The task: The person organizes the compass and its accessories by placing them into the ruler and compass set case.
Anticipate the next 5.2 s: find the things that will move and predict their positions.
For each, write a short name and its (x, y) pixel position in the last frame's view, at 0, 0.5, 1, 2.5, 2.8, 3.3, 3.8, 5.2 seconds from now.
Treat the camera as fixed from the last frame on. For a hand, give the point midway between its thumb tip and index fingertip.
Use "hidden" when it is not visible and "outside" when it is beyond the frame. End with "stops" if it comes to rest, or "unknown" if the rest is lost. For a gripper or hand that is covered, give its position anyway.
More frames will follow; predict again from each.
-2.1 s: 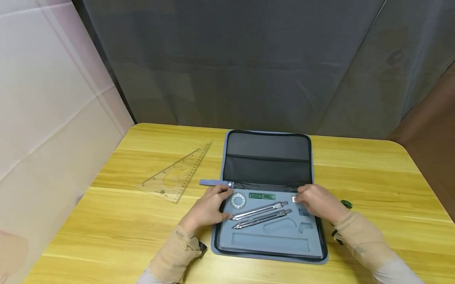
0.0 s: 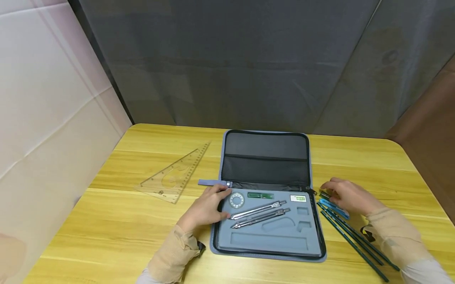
small green pencil sharpener: (325, 194) (324, 195) (324, 195) (313, 197) (309, 200) (305, 205) (303, 209) (302, 211)
right hand: (314, 193) (311, 195) (311, 194) (301, 195) (298, 200) (296, 206) (294, 207) (293, 211)

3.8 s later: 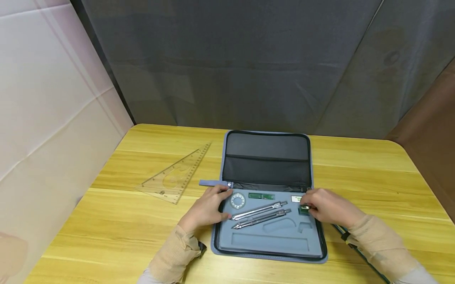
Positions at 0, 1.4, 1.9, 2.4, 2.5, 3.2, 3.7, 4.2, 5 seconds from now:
right hand: (295, 207) (294, 212) (292, 212) (291, 211) (291, 211) (298, 206) (309, 195) (318, 196) (327, 203)

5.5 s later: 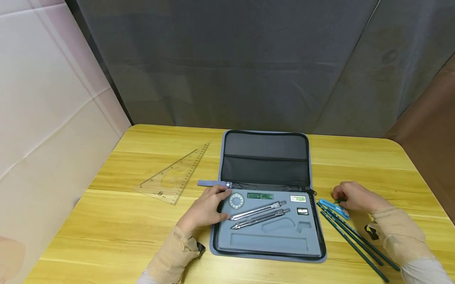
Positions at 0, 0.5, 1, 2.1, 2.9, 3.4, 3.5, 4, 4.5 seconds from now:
green angled compass attachment: (341, 200) (339, 197) (330, 198) (307, 213) (303, 225) stops
right hand: (326, 202) (324, 199) (313, 201) (295, 214) (293, 224) stops

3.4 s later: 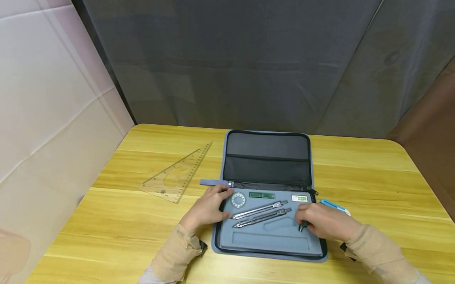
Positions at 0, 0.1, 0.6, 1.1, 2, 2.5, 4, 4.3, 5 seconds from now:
right hand: (294, 224) (294, 225) (294, 225) (295, 224) (295, 222) (306, 205) (323, 206) stops

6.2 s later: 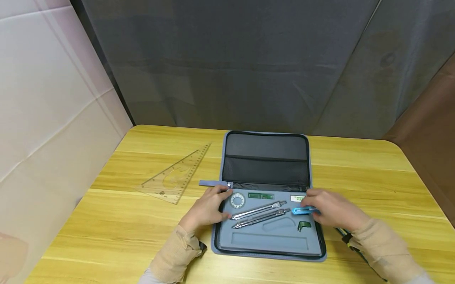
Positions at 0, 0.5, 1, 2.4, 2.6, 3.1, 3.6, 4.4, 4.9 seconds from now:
blue utility knife: (306, 211) (296, 214) (285, 219) (275, 226) stops
right hand: (297, 210) (287, 212) (277, 217) (267, 223) (267, 224) (267, 222) (267, 223) (283, 219) (310, 215)

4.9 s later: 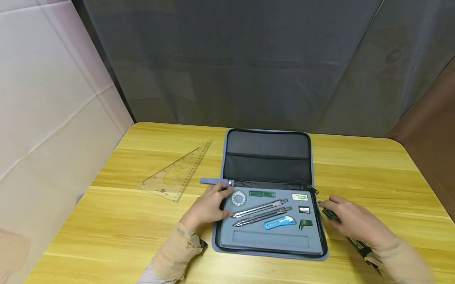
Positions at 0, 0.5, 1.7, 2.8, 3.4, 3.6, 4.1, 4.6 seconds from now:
dark green pencil: (363, 237) (363, 237) (361, 233) (329, 224) (301, 224) (294, 225) (278, 230) (271, 232)
right hand: (312, 214) (336, 223) (343, 227) (314, 221) (288, 223) (281, 225) (267, 230) (259, 233)

